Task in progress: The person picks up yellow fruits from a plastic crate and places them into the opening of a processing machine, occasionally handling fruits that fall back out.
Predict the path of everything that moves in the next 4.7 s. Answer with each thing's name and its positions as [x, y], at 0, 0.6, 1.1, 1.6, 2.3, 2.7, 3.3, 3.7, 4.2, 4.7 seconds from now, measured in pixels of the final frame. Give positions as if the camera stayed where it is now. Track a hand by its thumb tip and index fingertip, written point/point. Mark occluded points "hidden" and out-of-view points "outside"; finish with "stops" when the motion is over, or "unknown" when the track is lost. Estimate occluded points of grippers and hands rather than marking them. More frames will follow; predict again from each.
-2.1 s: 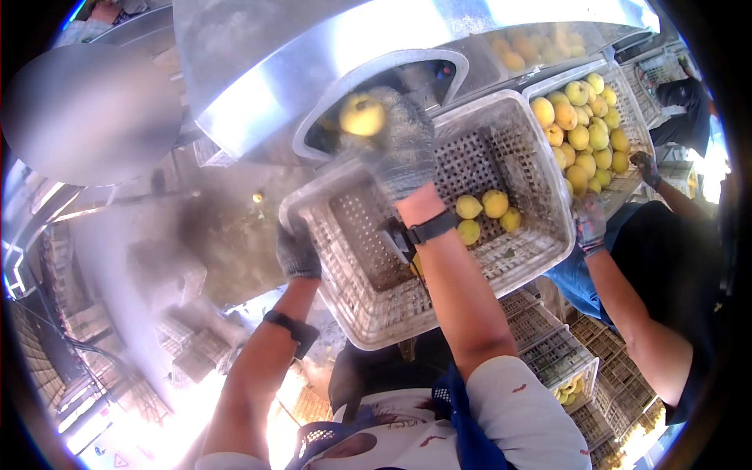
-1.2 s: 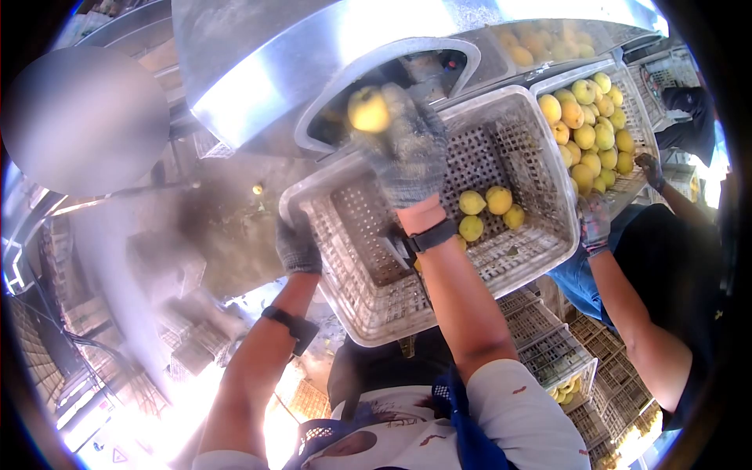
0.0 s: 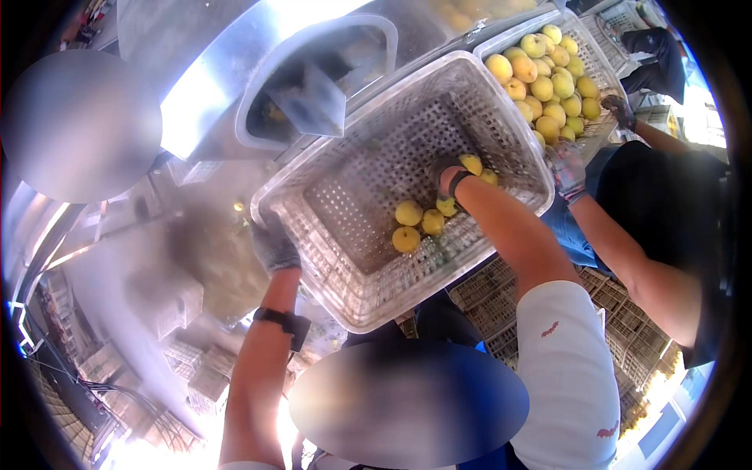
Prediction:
yellow fruit: [439, 194] [442, 216] [449, 225] [314, 114] [311, 106] hidden hidden hidden hidden hidden
pale yellow fruit: [408, 213] [408, 213] [408, 213] [408, 213] [408, 213] [408, 213] [408, 213] [408, 213] [406, 212] [375, 182]
left hand: [268, 207]/[258, 205] outside outside [283, 216]/[267, 224] [286, 224]/[273, 225] [283, 223]/[268, 221] [281, 223]/[275, 223] stops
right hand: [434, 180]/[431, 170] [433, 233]/[423, 205] [460, 213]/[449, 206] [301, 129]/[319, 81] [302, 125]/[329, 84] [268, 104]/[284, 67] [442, 227]/[447, 217] [440, 255]/[441, 244] [403, 214]/[416, 199] [365, 198]/[369, 166]

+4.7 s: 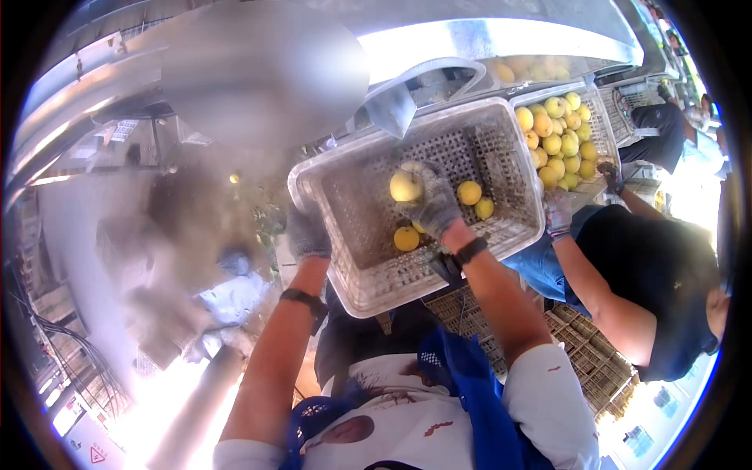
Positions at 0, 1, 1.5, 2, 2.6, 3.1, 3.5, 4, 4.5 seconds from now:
pale yellow fruit: [407, 184] [393, 111] hidden hidden hidden hidden hidden hidden hidden
orange-yellow fruit: [469, 193] [469, 193] [469, 193] [465, 187] [461, 179] [459, 183] [441, 158] [396, 114] [387, 97]
right hand: [396, 196]/[404, 170] [378, 128]/[411, 91] [365, 82]/[391, 57] [461, 175]/[461, 172] [458, 171]/[464, 168] [453, 191]/[458, 169] [425, 164]/[442, 128] [382, 129]/[418, 91] [370, 106]/[406, 75]

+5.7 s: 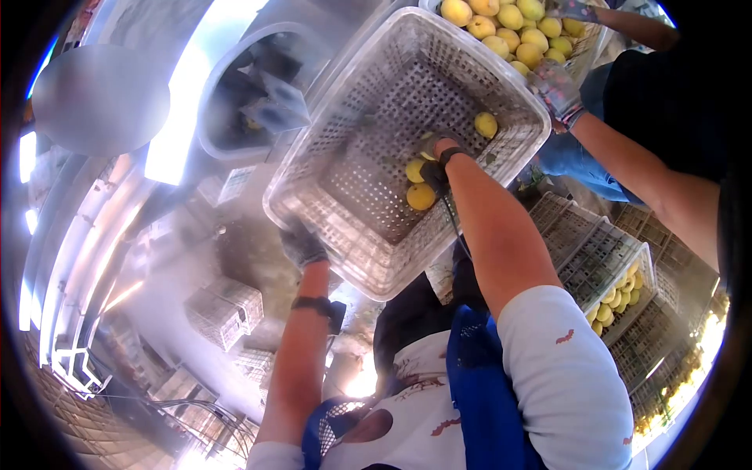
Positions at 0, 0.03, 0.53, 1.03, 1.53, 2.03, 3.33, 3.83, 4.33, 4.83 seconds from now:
greenish-yellow fruit: [429, 145] [425, 140] [345, 197] [268, 139] [254, 111] [261, 108] [264, 108] hidden hidden hidden
yellow fruit: [416, 170] [416, 170] hidden hidden hidden hidden hidden hidden [395, 179] [357, 167]
left hand: [290, 211]/[288, 213] [291, 211]/[288, 213] [315, 201]/[321, 184] [282, 160]/[299, 156] [299, 264]/[314, 260] [337, 237]/[334, 236] [332, 235]/[333, 249] [340, 235]/[330, 240] [345, 236]/[337, 242] [334, 242]/[318, 246]
right hand: [418, 140]/[425, 138] [411, 134]/[421, 132] [332, 210]/[333, 168] [285, 164]/[283, 107] [262, 132]/[268, 89] [264, 132]/[275, 88] [259, 133]/[278, 84] [242, 110]/[247, 80] [398, 158]/[409, 152] [365, 173]/[366, 146]

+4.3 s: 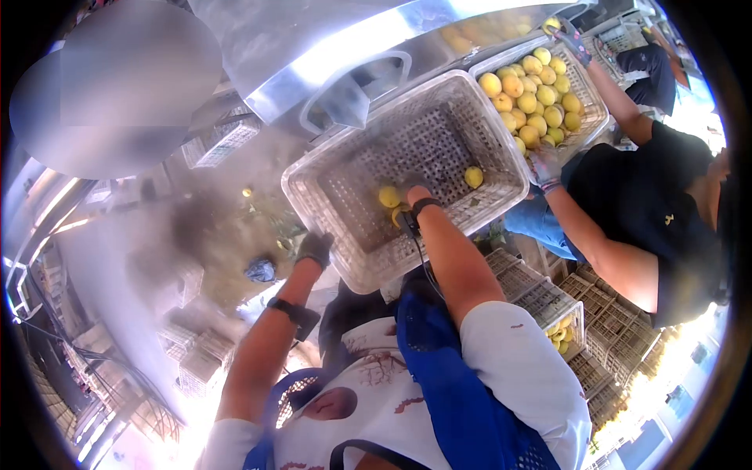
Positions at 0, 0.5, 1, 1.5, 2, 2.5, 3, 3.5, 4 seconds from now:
yellow fruit: [390, 196] [384, 175] [381, 186] [361, 153] [340, 99] hidden hidden hidden hidden
golden-yellow fruit: [401, 216] [401, 216] [401, 216] [401, 216] [404, 215] [407, 214] [411, 213] [391, 183] [355, 115]
left hand: [331, 231]/[320, 236] [331, 231]/[309, 233] [383, 216]/[370, 159] [356, 166]/[350, 129] [295, 248]/[296, 238] [331, 220]/[329, 206] [426, 218]/[408, 199] [404, 191]/[390, 169] [295, 200]/[291, 180]
right hand: [395, 181]/[404, 179] [377, 182]/[385, 162] [400, 198]/[398, 176] [352, 175]/[368, 132] [327, 108]/[353, 76] [323, 93]/[354, 55] [469, 228]/[469, 214] [399, 208]/[405, 175] [338, 133]/[364, 94]

